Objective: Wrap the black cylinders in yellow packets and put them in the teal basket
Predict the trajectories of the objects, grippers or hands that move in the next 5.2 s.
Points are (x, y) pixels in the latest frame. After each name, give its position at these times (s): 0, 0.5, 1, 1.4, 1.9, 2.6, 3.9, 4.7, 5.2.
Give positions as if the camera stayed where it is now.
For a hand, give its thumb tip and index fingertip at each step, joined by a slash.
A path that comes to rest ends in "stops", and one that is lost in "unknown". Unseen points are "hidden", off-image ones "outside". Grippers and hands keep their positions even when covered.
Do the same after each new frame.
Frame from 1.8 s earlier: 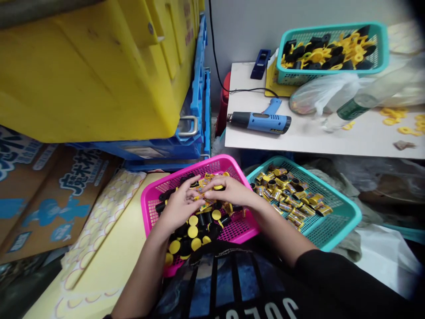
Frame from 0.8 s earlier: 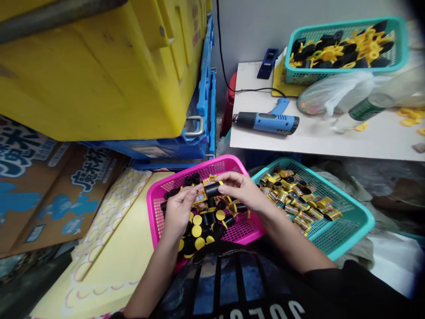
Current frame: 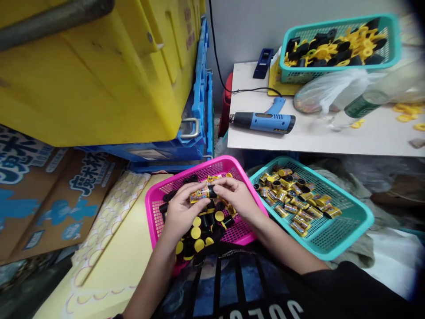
yellow printed packet sleeve: (200, 195) (202, 200) (206, 203) (207, 206) (309, 188) hidden hidden hidden hidden
black cylinder with yellow cap: (210, 192) (207, 198) (211, 203) (210, 205) (311, 188) hidden hidden hidden hidden
black cylinder with yellow cap: hidden hidden hidden hidden hidden (237, 189) (246, 189) (239, 192) (228, 193)
left hand: (208, 197)/(206, 185) (214, 203)/(210, 190) (218, 208)/(214, 194) (220, 211)/(214, 198) (225, 206)/(225, 185) (212, 192)/(215, 193) (212, 185)/(214, 186) (215, 197)/(207, 176) (220, 205)/(214, 183)
right hand: (211, 189)/(212, 186) (213, 190)/(201, 189) (223, 197)/(210, 192) (221, 202)/(212, 196) (304, 191)/(299, 183) (235, 193)/(229, 182) (238, 184)/(235, 186) (229, 179)/(227, 188) (212, 195)/(220, 198)

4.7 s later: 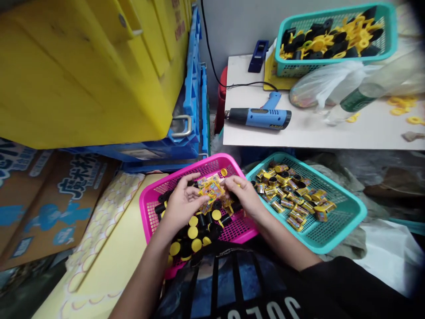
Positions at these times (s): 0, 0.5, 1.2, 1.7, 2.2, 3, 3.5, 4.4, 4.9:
black cylinder with yellow cap: (234, 191) (224, 193) (215, 189) (211, 193) (207, 202) (212, 205) (211, 205) (301, 193) hidden
yellow printed packet sleeve: (205, 191) (207, 191) (201, 197) (203, 199) (201, 204) (210, 206) (207, 207) (299, 193) hidden
left hand: (210, 197)/(201, 175) (215, 205)/(209, 182) (194, 199)/(195, 194) (201, 197)/(202, 190) (210, 205)/(207, 196) (202, 207)/(206, 197) (217, 208)/(214, 199) (199, 197)/(201, 188) (208, 208)/(210, 206)
right hand: (224, 178)/(222, 187) (207, 195)/(216, 198) (221, 188)/(220, 182) (213, 199)/(214, 187) (211, 193)/(200, 197) (220, 197)/(211, 195) (217, 192)/(202, 193) (286, 188)/(288, 183) (212, 183)/(212, 179)

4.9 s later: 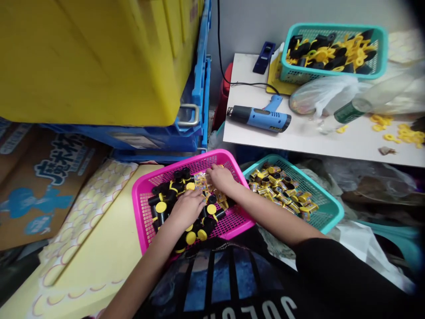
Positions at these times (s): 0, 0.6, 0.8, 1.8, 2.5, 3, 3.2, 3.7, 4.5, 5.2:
yellow printed packet sleeve: hidden (201, 190) (202, 186) (195, 183) (198, 190) (198, 189) (192, 190) (195, 196) hidden hidden
black cylinder with yellow cap: hidden hidden hidden (225, 189) (212, 185) (209, 186) (204, 187) (200, 195) hidden hidden
left hand: (205, 203)/(206, 201) (199, 188)/(194, 178) (203, 190)/(195, 178) (191, 183)/(190, 179) (190, 192)/(193, 186) (192, 189)/(194, 184) (200, 195)/(197, 184) (205, 199)/(202, 189) (200, 196)/(201, 183) (193, 198)/(198, 192)
right hand: (209, 178)/(208, 175) (213, 192)/(208, 195) (216, 178)/(208, 180) (224, 202)/(221, 202) (216, 184)/(216, 179) (209, 185)/(212, 183) (202, 195)/(204, 183) (205, 187)/(193, 185) (271, 192)/(273, 185) (213, 182)/(217, 179)

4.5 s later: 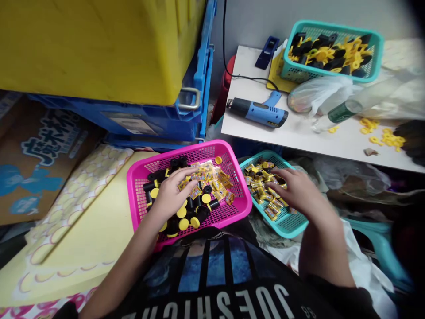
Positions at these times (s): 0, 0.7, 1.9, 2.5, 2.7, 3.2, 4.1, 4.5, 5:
yellow printed packet sleeve: hidden hidden hidden (184, 166) (184, 174) (198, 170) (171, 179) (163, 169) (166, 179)
left hand: (196, 180)/(198, 168) (190, 182)/(194, 177) (186, 162)/(182, 156) (182, 168)/(176, 158) (183, 176)/(182, 166) (189, 168)/(190, 162) (164, 181)/(163, 169) (149, 174)/(154, 169) (163, 181)/(165, 167)
right hand: (265, 181)/(266, 175) (209, 171)/(213, 169) (197, 163)/(195, 164) (204, 158)/(204, 163) (209, 172)/(207, 166) (205, 169)/(198, 168) (178, 178)/(181, 181) (158, 166)/(169, 176) (164, 184)/(174, 185)

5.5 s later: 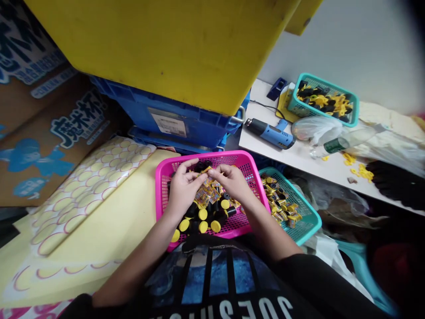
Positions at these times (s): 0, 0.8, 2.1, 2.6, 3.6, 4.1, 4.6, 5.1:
yellow printed packet sleeve: (206, 171) (209, 185) (241, 182) (288, 175) hidden hidden hidden hidden
black cylinder with yellow cap: hidden (235, 175) (246, 182) (290, 175) hidden hidden hidden hidden
yellow printed packet sleeve: hidden hidden hidden hidden (220, 188) (230, 176) stops
black cylinder with yellow cap: hidden hidden hidden hidden (247, 187) (245, 181) (241, 178) (246, 174)
left hand: (207, 174)/(198, 162) (207, 180)/(207, 178) (248, 186)/(244, 177) (234, 170)/(231, 155) (219, 189)/(218, 191) (235, 181)/(226, 167) (231, 176)/(223, 173) (230, 178)/(226, 175)
right hand: (210, 169)/(214, 179) (244, 172)/(239, 169) (257, 175)/(238, 174) (295, 173)/(291, 168) (246, 189)/(240, 191) (235, 174)/(233, 182) (241, 171)/(232, 170) (253, 173)/(246, 170)

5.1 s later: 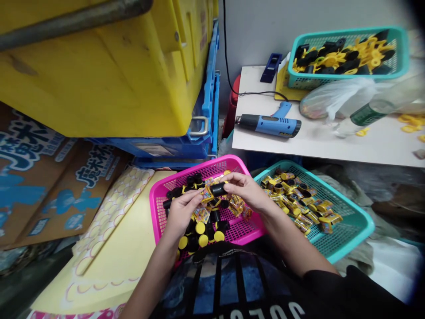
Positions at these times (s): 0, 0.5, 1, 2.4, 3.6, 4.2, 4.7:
black cylinder with yellow cap: (218, 189) (212, 193) (211, 201) hidden hidden hidden hidden
black cylinder with yellow cap: hidden hidden hidden (214, 201) (247, 194) (250, 200) (232, 197)
yellow printed packet sleeve: hidden hidden hidden hidden hidden (224, 187) (214, 196)
left hand: (203, 195)/(205, 190) (212, 200)/(207, 189) (216, 206)/(212, 195) (209, 183)/(215, 181) (220, 188)/(222, 185) (218, 187)/(221, 187) (207, 207)/(211, 204)
right hand: (222, 188)/(221, 183) (215, 197)/(212, 187) (219, 195)/(205, 193) (215, 206)/(217, 197) (244, 184)/(241, 188) (247, 179)/(236, 193) (218, 191)/(223, 196)

